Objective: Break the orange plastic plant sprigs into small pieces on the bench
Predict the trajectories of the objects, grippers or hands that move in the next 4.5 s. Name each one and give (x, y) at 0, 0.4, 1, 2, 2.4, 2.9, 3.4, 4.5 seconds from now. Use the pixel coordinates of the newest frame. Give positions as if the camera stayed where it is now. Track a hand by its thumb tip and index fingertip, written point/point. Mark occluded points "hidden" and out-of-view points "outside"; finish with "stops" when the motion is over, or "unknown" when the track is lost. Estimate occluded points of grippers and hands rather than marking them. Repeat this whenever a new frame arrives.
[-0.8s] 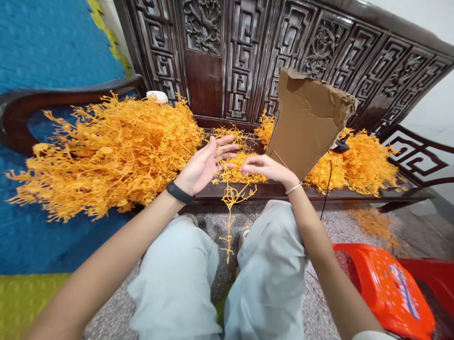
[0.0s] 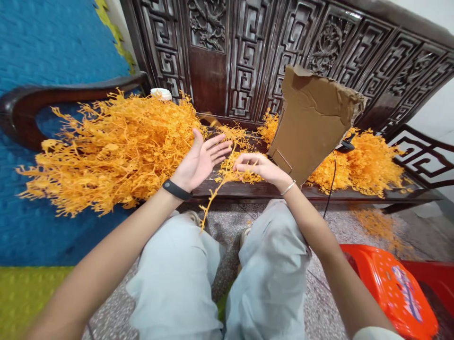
bare orange plastic stem: (226, 177) (239, 155) (233, 123) (233, 131) hidden hidden hidden hidden
leafy orange plastic sprig: hidden hidden hidden hidden hidden (98, 21) outside outside
left hand: (196, 125)/(228, 136) (217, 139)/(237, 156) (218, 159)/(216, 159) (205, 193)/(205, 187) (201, 168)/(186, 148) (162, 136)/(158, 112) (152, 140)/(154, 138) (150, 141)/(150, 129)
right hand: (237, 168)/(238, 171) (247, 151)/(248, 154) (247, 134)/(249, 140) (237, 130)/(235, 130) (158, 110)/(138, 79) (126, 51)/(127, 61) outside unknown

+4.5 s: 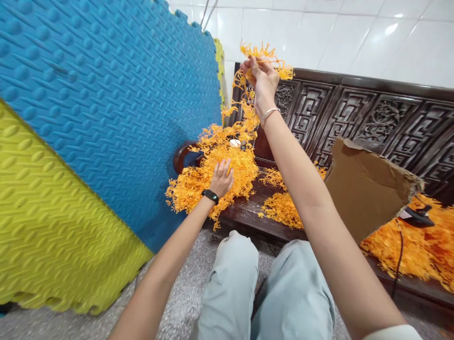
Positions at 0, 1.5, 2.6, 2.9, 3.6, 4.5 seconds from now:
leafy orange plastic sprig: (255, 80) hidden (286, 188) (299, 206) (288, 217) (275, 217)
left hand: (232, 177)/(233, 169) (229, 192)/(227, 193) (235, 166)/(229, 170) unknown

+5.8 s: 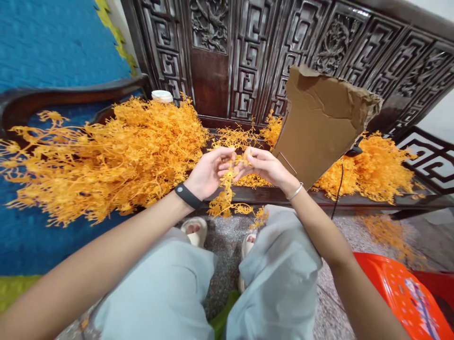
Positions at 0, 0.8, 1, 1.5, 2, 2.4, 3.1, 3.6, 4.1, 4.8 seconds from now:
leafy orange plastic sprig: (231, 189) (237, 192) (240, 195) (237, 195) (231, 196) (213, 195) (217, 195) (222, 190) (222, 190) (219, 197)
left hand: (235, 150)/(232, 157) (230, 146)/(221, 171) (229, 144)/(217, 176) (213, 110)/(200, 160) (233, 143)/(236, 162) (242, 179)/(238, 189) (240, 181)/(237, 190) (241, 173)/(236, 184) (236, 164)/(215, 181) (240, 176)/(241, 186)
right hand: (246, 158)/(249, 164) (245, 163)/(253, 168) (241, 159)/(251, 169) (264, 137)/(258, 155) unknown

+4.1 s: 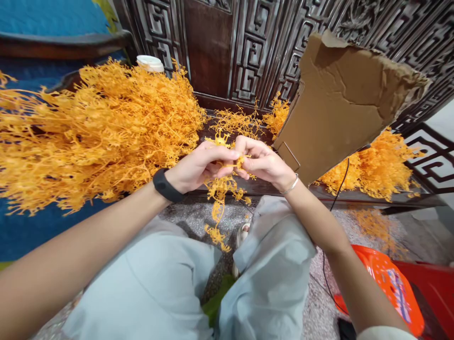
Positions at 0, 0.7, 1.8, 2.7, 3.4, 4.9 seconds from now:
leafy orange plastic sprig: (223, 184) (218, 189) (220, 194) (219, 207) (216, 201) (198, 189)
small orange plastic piece: hidden hidden hidden (240, 173) (260, 124) hidden
left hand: (241, 153)/(214, 172) (243, 167)/(243, 179) (248, 180)/(235, 188) (251, 196)/(223, 208) (246, 171)/(229, 186) (217, 141)/(204, 155)
right hand: (241, 162)/(241, 160) (248, 144)/(249, 141) (236, 167)/(236, 169) (237, 171)/(237, 174) (264, 118)/(251, 126) (241, 135)/(234, 148)

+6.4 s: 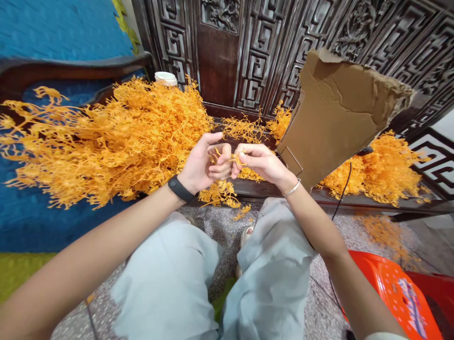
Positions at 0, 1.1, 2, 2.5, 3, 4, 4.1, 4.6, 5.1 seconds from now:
leafy orange plastic sprig: (223, 186) (230, 198) (230, 190) (231, 188) (228, 187) (231, 173) (231, 174) (225, 189) (228, 183)
left hand: (222, 123)/(218, 162) (205, 119)/(202, 158) (230, 125)/(234, 153) (224, 126)/(234, 147) (221, 122)/(229, 146) (240, 144)/(239, 149) (239, 142)/(238, 147) (241, 149)/(241, 152) (235, 146)/(235, 154)
right hand: (237, 156)/(242, 167) (263, 159)/(259, 162) (256, 155)/(255, 152) (253, 154)/(252, 152) (246, 156)/(242, 167) (244, 149)/(247, 157) (245, 148)/(248, 157) (243, 157)/(244, 158) (244, 157)/(246, 156)

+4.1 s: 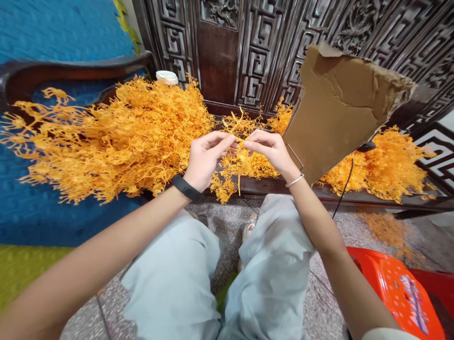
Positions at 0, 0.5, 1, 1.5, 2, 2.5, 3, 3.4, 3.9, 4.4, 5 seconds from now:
leafy orange plastic sprig: (230, 170) (225, 185) (227, 179) (225, 198) (225, 204) (221, 197) (237, 176) (229, 177) (229, 178) (230, 184) (226, 205)
left hand: (237, 138)/(237, 143) (240, 145)/(240, 148) (234, 142)/(234, 150) (233, 146)/(219, 161) (221, 168)/(203, 171) (232, 149)/(226, 160) (231, 149)/(239, 148) (228, 147)/(234, 145) (222, 144)/(226, 142) (231, 141)/(229, 151) (237, 135)/(207, 162)
right hand: (244, 144)/(247, 153) (242, 153)/(243, 154) (242, 152)/(245, 152) (246, 157)/(245, 159) (253, 170)/(250, 173) (255, 138)/(257, 140) (256, 150)/(254, 149) (254, 148)/(254, 143) (240, 158)/(233, 159) (240, 165)/(241, 163) (236, 174)/(240, 178)

